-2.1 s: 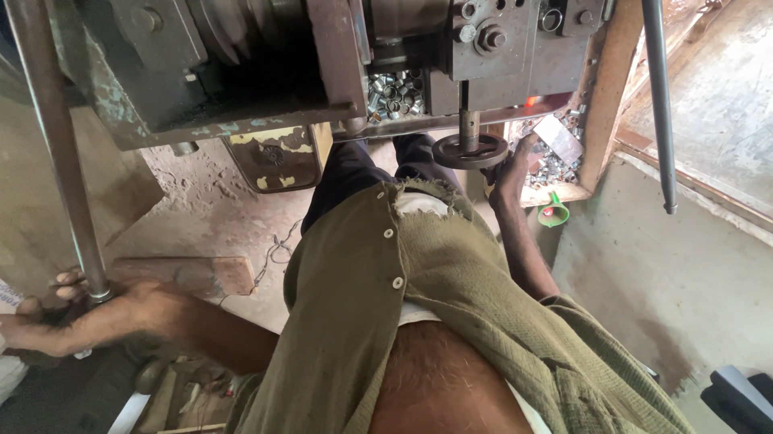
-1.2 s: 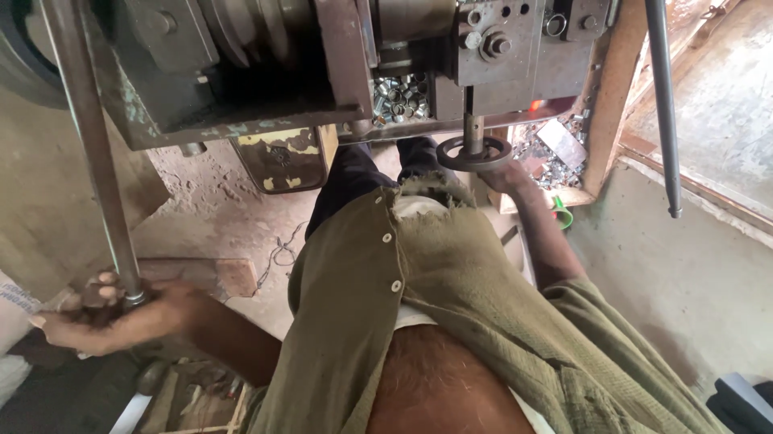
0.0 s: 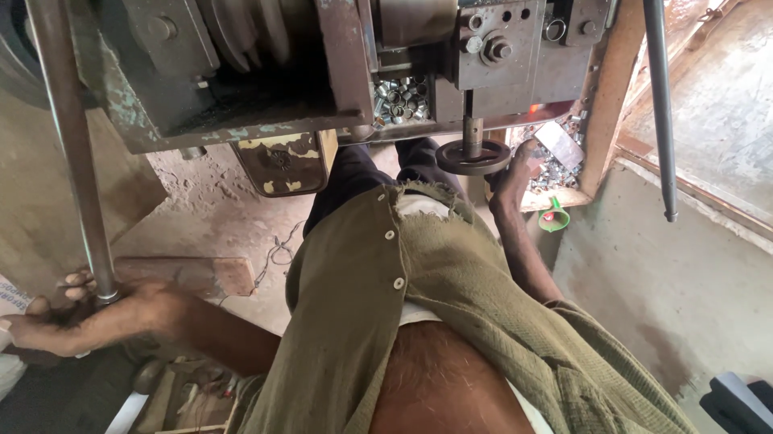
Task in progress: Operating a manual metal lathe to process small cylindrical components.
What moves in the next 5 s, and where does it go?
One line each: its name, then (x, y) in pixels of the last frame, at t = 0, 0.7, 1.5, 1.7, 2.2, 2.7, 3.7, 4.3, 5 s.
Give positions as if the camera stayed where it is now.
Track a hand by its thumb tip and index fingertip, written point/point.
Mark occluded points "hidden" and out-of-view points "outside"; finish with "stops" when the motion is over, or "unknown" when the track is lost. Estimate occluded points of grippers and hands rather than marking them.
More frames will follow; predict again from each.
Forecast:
long steel lever: (75, 154) (77, 150) (78, 154) (78, 154) (79, 156) (78, 158) (102, 158) (77, 156) (79, 159)
left hand: (46, 345)/(16, 311) (146, 290)/(27, 321) (115, 311)/(21, 312) (29, 335)/(30, 297) (43, 351)/(34, 297) (85, 308)/(26, 317) (102, 289)/(56, 325) (113, 304)/(21, 318) (43, 347)/(44, 299)
right hand: (537, 143)/(489, 146) (449, 162)/(440, 153) (453, 179)/(450, 166) (485, 176)/(475, 172) (524, 150)/(491, 146) (538, 145)/(489, 145) (464, 163)/(455, 160) (458, 172)/(457, 169) (540, 145)/(490, 146)

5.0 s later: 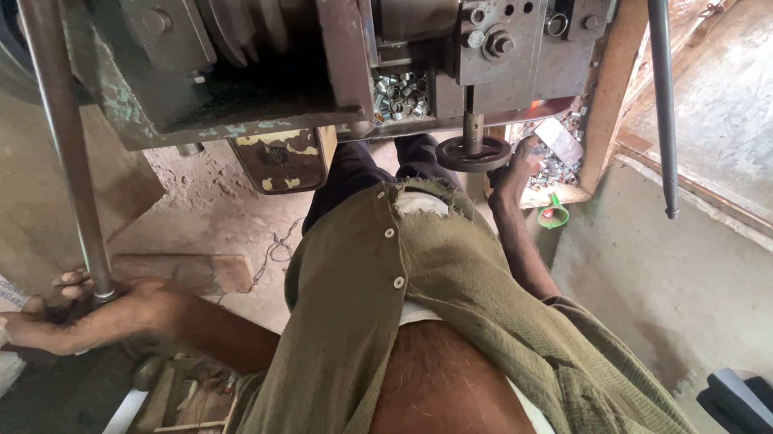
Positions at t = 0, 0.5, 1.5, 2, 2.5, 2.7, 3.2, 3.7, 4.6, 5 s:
left hand: (36, 343)/(37, 294) (79, 314)/(19, 320) (20, 328)/(27, 292) (33, 336)/(27, 297) (15, 330)/(38, 299) (19, 336)/(41, 298) (97, 301)/(17, 315) (36, 337)/(14, 300) (21, 330)/(49, 301) (22, 331)/(39, 298)
right hand: (540, 140)/(489, 141) (432, 159)/(439, 152) (483, 172)/(472, 161) (524, 146)/(488, 143) (536, 140)/(486, 145) (534, 141)/(483, 144) (488, 175)/(474, 180) (450, 169)/(443, 153) (534, 147)/(489, 145) (535, 141)/(487, 142)

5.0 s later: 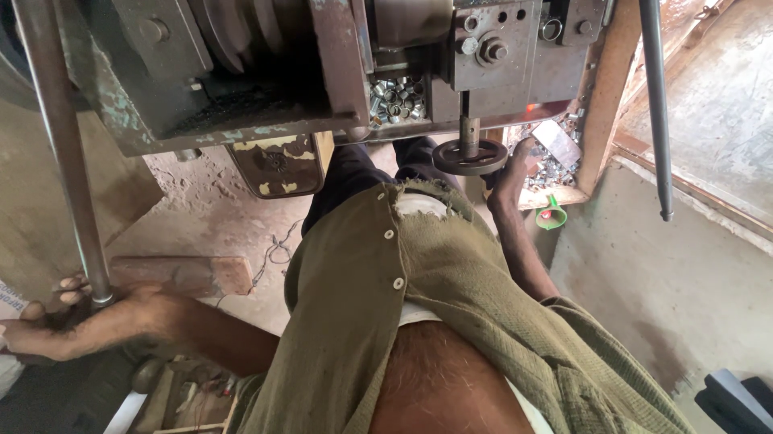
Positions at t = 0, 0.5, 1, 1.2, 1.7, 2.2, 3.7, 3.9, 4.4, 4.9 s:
long steel lever: (68, 156) (66, 150) (90, 151) (68, 148) stops
left hand: (19, 335)/(36, 301) (36, 335)/(20, 297) (98, 288)/(39, 326) (128, 300)/(18, 318) (33, 339)/(9, 303) (37, 339)/(29, 292) (11, 331)/(34, 292) (30, 336)/(25, 298) (31, 330)/(19, 294) (32, 339)/(23, 295)
right hand: (533, 143)/(486, 144) (448, 164)/(447, 147) (463, 155)/(451, 153) (445, 166)/(446, 147) (459, 175)/(452, 171) (537, 146)/(489, 149) (452, 174)/(452, 155) (479, 158)/(477, 146) (530, 145)/(487, 144) (533, 141)/(486, 144)

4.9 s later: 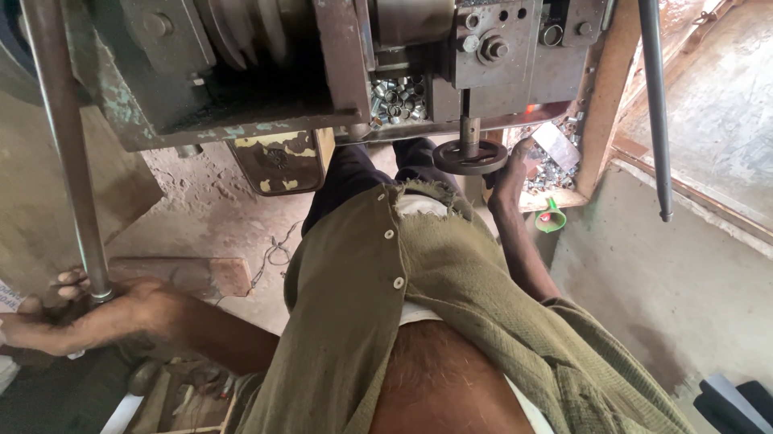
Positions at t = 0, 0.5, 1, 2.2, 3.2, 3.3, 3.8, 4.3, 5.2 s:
long steel lever: (73, 152) (77, 149) (80, 149) (79, 153) (75, 148) (93, 152) (80, 146) stops
left hand: (30, 340)/(22, 296) (14, 327)/(22, 292) (56, 324)/(16, 313) (28, 336)/(41, 292) (79, 311)/(23, 318) (56, 337)/(45, 299) (128, 299)/(21, 324) (54, 346)/(22, 302) (22, 325)/(50, 297)
right hand: (532, 144)/(485, 148) (489, 172)/(481, 174) (459, 165)/(451, 159) (534, 148)/(488, 150) (438, 173)/(439, 160) (465, 164)/(459, 156) (461, 183)/(463, 165) (482, 166)/(469, 163) (534, 148)/(490, 152)

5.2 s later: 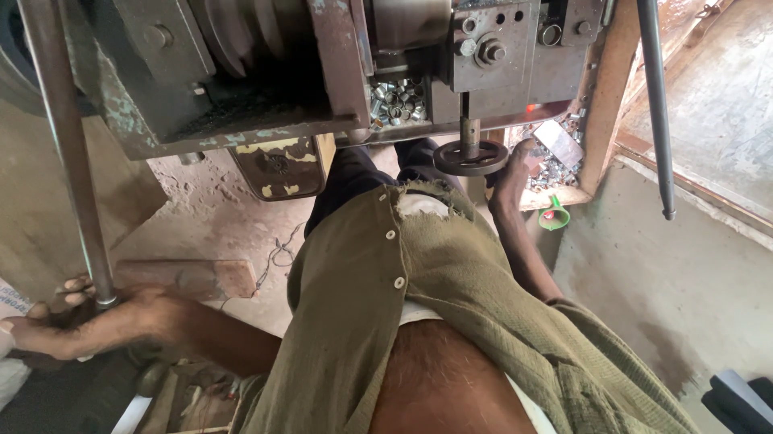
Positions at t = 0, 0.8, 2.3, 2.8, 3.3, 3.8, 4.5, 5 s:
long steel lever: (75, 157) (92, 154) (84, 159) (85, 159) (95, 158) (83, 156) (87, 163) (83, 163)
left hand: (25, 331)/(52, 302) (93, 283)/(47, 328) (32, 346)/(58, 306) (77, 298)/(28, 319) (91, 290)/(53, 328) (23, 331)/(56, 305) (45, 354)/(57, 306) (84, 306)/(34, 317)
right hand: (532, 147)/(488, 152) (454, 164)/(446, 156) (538, 145)/(490, 148) (439, 184)/(442, 154) (445, 166)/(446, 159) (485, 173)/(474, 155) (538, 151)/(495, 147) (536, 144)/(487, 146)

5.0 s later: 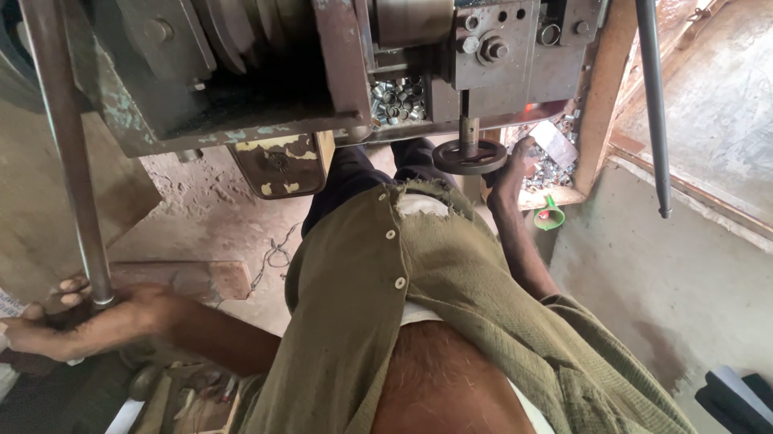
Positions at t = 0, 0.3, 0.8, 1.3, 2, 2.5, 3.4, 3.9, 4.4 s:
long steel lever: (74, 157) (85, 154) (76, 149) (70, 147) (67, 145) (74, 152) (70, 152) (77, 146) (93, 149)
left hand: (76, 302)/(24, 314) (67, 343)/(21, 309) (118, 298)/(27, 327) (61, 283)/(11, 322) (53, 285)/(6, 319) (14, 355)/(39, 299) (65, 337)/(18, 313) (44, 354)/(42, 294) (105, 279)/(50, 328)
right hand: (534, 141)/(485, 143) (456, 162)/(455, 154) (438, 176)/(433, 161) (445, 174)/(444, 161) (459, 185)/(456, 174) (482, 161)/(472, 158) (531, 141)/(485, 146) (435, 185)/(438, 155) (465, 165)/(455, 155)

